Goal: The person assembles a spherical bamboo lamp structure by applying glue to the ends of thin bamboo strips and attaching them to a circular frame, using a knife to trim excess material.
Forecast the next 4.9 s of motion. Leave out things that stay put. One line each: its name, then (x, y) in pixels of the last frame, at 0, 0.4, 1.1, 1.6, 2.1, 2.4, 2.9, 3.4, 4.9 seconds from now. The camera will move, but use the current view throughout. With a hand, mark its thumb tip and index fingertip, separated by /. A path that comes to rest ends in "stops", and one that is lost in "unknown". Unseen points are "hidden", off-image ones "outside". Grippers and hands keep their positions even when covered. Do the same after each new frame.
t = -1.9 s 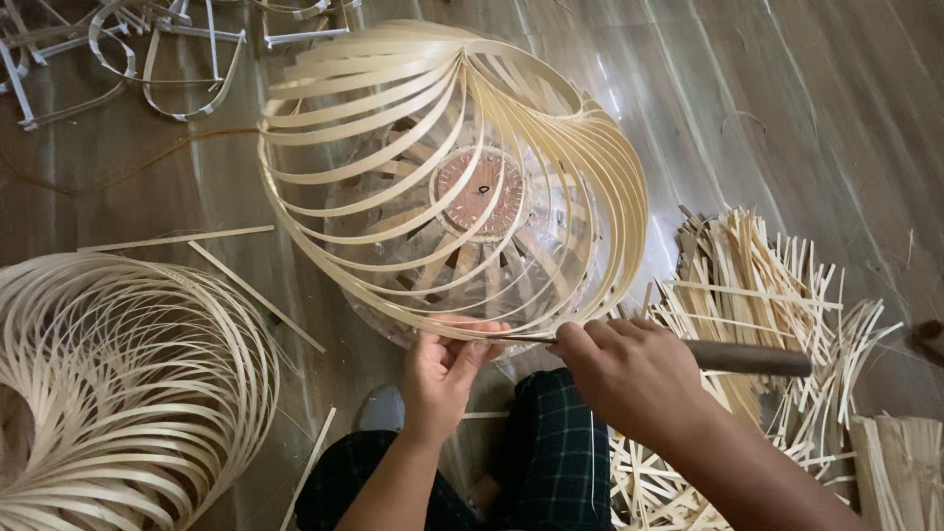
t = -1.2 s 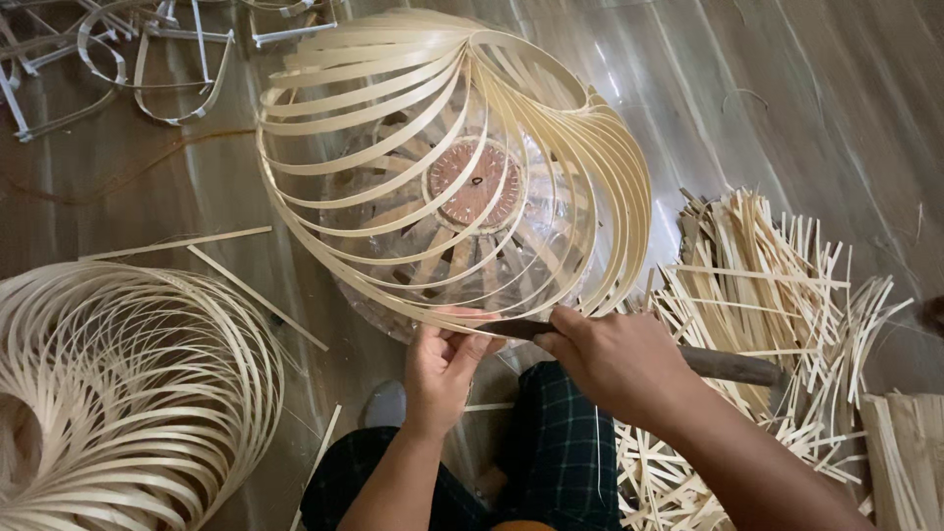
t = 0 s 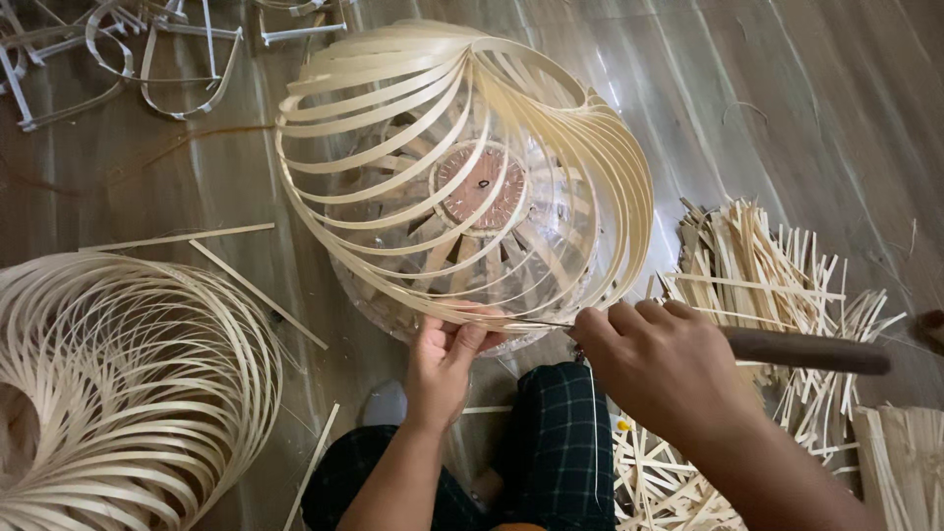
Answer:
open spiral bamboo lampshade frame: (465, 174) (466, 174) (464, 175) (458, 178) (459, 179) (466, 184) (462, 179) (456, 175) (505, 192)
long dark-handled knife: (693, 341) (681, 293) (722, 304) (541, 474) hidden hidden hidden hidden (494, 393)
right hand: (598, 346)/(600, 333) (564, 320)/(591, 315) (627, 325)/(625, 323) (536, 477)/(538, 452) (524, 466)/(518, 447) (486, 442)/(490, 435) (547, 364)/(552, 350) (534, 325)/(539, 315) (605, 437)/(613, 444)

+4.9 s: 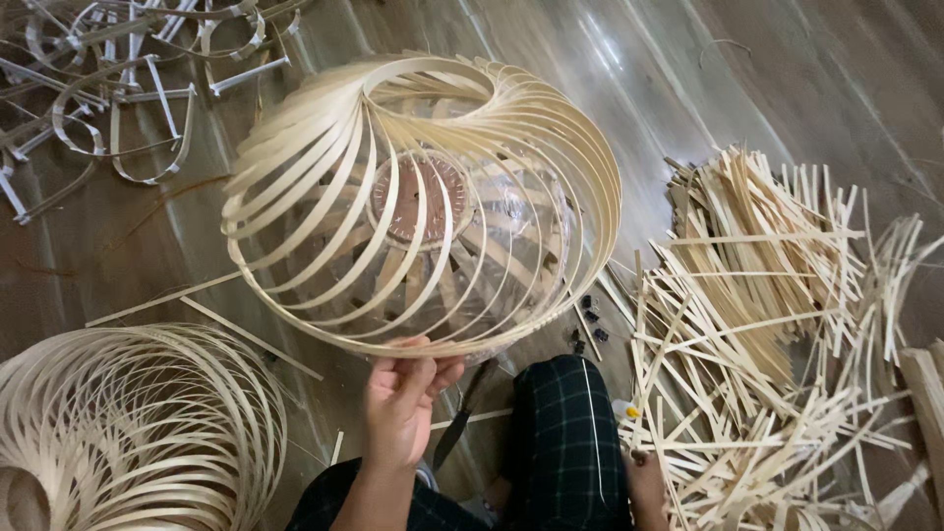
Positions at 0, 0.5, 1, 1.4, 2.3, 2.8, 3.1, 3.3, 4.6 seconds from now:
open spiral bamboo lampshade frame: (422, 204) (439, 216) (426, 214) (404, 213) (397, 209) (405, 208) (407, 209) (408, 210) (435, 219)
small glue bottle with yellow nozzle: (630, 420) (625, 416) (638, 376) (565, 414) (555, 414) (544, 421) (548, 420) (555, 418) (609, 332)
left hand: (424, 358)/(425, 340) (436, 373)/(442, 358) (432, 361)/(442, 347) (425, 354)/(434, 339) (418, 348)/(426, 337) (423, 351)/(434, 343) (426, 352)/(435, 342) (428, 353)/(436, 342) (431, 360)/(429, 333)
right hand: (620, 432)/(632, 437) (606, 403)/(626, 397) (626, 385)/(635, 368) (565, 411)/(581, 371) (559, 409)/(575, 369) (549, 409)/(566, 372) (554, 405)/(569, 369) (561, 407)/(575, 372) (632, 328)/(611, 295)

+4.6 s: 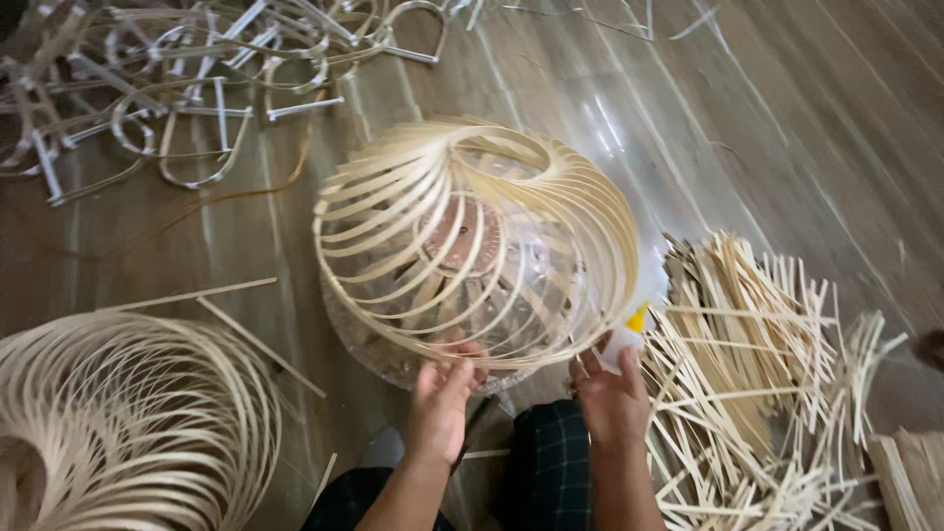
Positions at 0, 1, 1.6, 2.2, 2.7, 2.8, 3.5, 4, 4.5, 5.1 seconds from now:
open spiral bamboo lampshade frame: (476, 243) (504, 248) (509, 272) (513, 279) (522, 301) (522, 302) (528, 272) (526, 266) (529, 254) (431, 254)
small glue bottle with yellow nozzle: (621, 344) (644, 334) (674, 328) (673, 340) (654, 270) (623, 256) (646, 253) (639, 253) (636, 238) (474, 200)
left hand: (463, 360)/(460, 339) (394, 282)/(387, 274) (389, 343)/(404, 331) (416, 356)/(432, 352) (472, 377)/(477, 368) (477, 382)/(482, 373) (485, 401)/(463, 351) (486, 404)/(443, 347) (440, 383)/(440, 347) (381, 402)/(385, 387)
right hand: (632, 352)/(614, 326) (655, 325)/(631, 310) (668, 326)/(643, 310) (685, 342)/(659, 325) (640, 274)/(646, 261) (610, 260)/(618, 251) (632, 261)/(642, 255) (620, 262)/(635, 256) (619, 248)/(634, 236) (469, 217)/(482, 184)

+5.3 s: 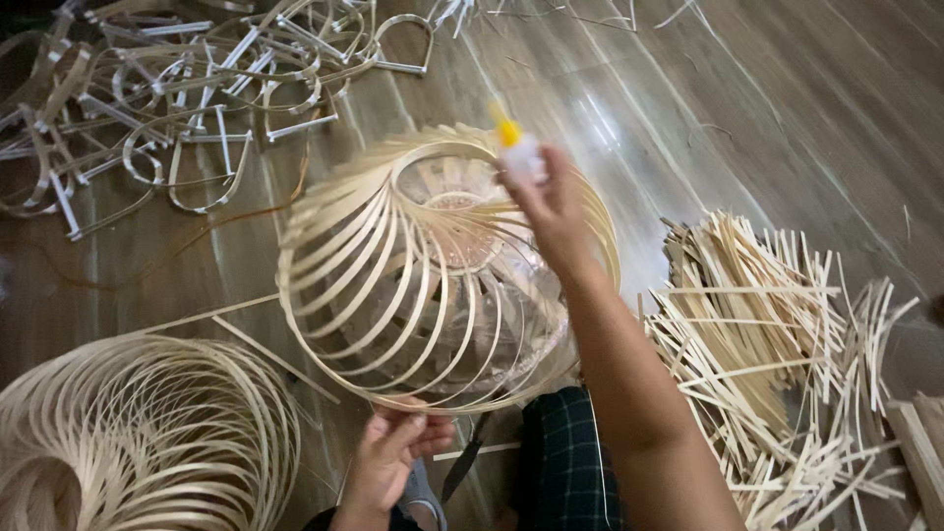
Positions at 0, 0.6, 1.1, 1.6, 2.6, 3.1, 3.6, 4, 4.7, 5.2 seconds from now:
open spiral bamboo lampshade frame: (447, 268) (465, 248) (464, 246) (456, 241) (452, 242) (455, 241) (458, 242) (473, 249) (462, 253) (448, 250)
small glue bottle with yellow nozzle: (521, 159) (616, 344) (605, 335) (611, 392) (617, 388) (646, 379) (632, 398) (626, 431) hidden hidden
left hand: (416, 415)/(423, 403) (492, 381)/(493, 374) (505, 379)/(504, 371) (496, 372)/(498, 360) (493, 371)/(487, 360) (493, 372)/(485, 359) (476, 383)/(471, 368) (483, 387)/(477, 378) stops
right hand: (509, 181)/(521, 151) (597, 346)/(611, 332) (576, 334)/(600, 324) (597, 401)/(614, 376) (598, 388)/(615, 367) (643, 380)/(636, 367) (620, 393)/(630, 390) (610, 413)/(625, 404) (608, 393)/(609, 379) (559, 350)/(555, 336)

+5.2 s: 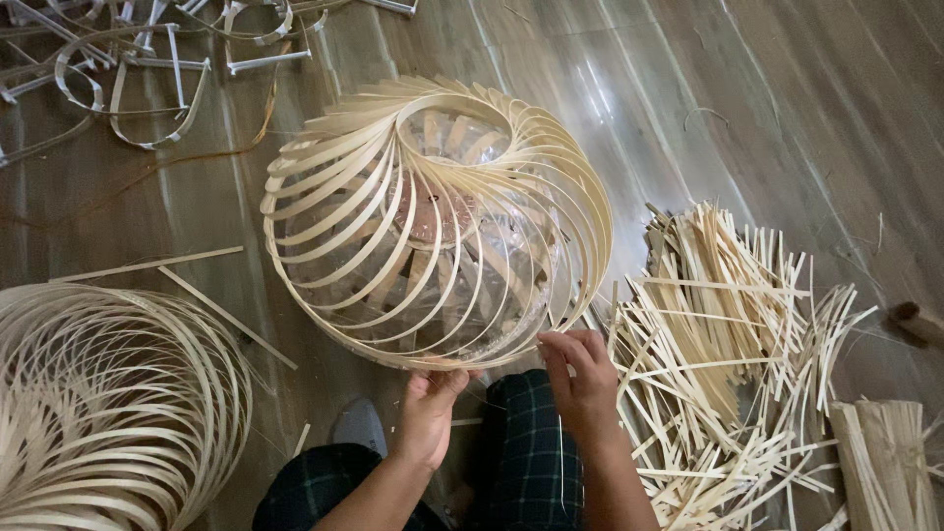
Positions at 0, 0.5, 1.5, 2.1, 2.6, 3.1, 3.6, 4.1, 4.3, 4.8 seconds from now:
open spiral bamboo lampshade frame: (437, 224) (440, 222) (458, 241) (467, 231) (494, 253) (495, 297) (509, 293) (529, 292) (518, 298) (530, 301)
left hand: (463, 370)/(460, 362) (467, 370)/(462, 357) (468, 370)/(448, 346) (437, 364)/(431, 339) (453, 386)/(435, 344) (352, 353)/(356, 318) (422, 370)/(395, 330) (369, 373)/(376, 320) (375, 362)/(368, 321) (454, 406)/(433, 359)
right hand: (546, 346)/(545, 331) (560, 338)/(557, 327) (512, 179)/(528, 184) (544, 193)/(550, 191) (564, 234)/(582, 248) (578, 321)/(593, 332) (570, 304)/(564, 305) (594, 332)/(600, 328) (582, 348)/(591, 352) (630, 313)/(610, 327)

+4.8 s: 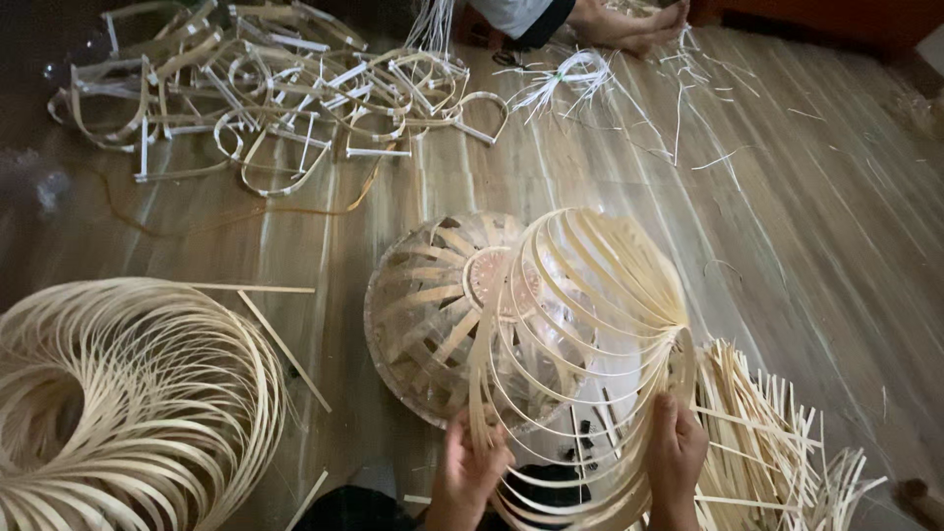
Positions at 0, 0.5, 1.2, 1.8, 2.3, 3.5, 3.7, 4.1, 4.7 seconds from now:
open spiral bamboo lampshade frame: (581, 372) (597, 363) (599, 372) (578, 375) (581, 381) (576, 374) (579, 385) (569, 383) (595, 389)
left hand: (504, 452)/(486, 409) (482, 435)/(476, 391) (488, 439)/(480, 395) (475, 422)/(462, 385) (465, 411)/(462, 382) (477, 420)/(468, 381) (461, 410)/(461, 370) (470, 410)/(458, 372) (453, 396)/(452, 361)
right hand: (666, 398)/(645, 412) (681, 412)/(667, 418) (684, 413)/(663, 427) (665, 425)/(656, 433) (659, 422)/(655, 420) (661, 422)/(652, 434) (667, 434)/(661, 445) (657, 439)/(651, 447) (670, 461)/(667, 471)

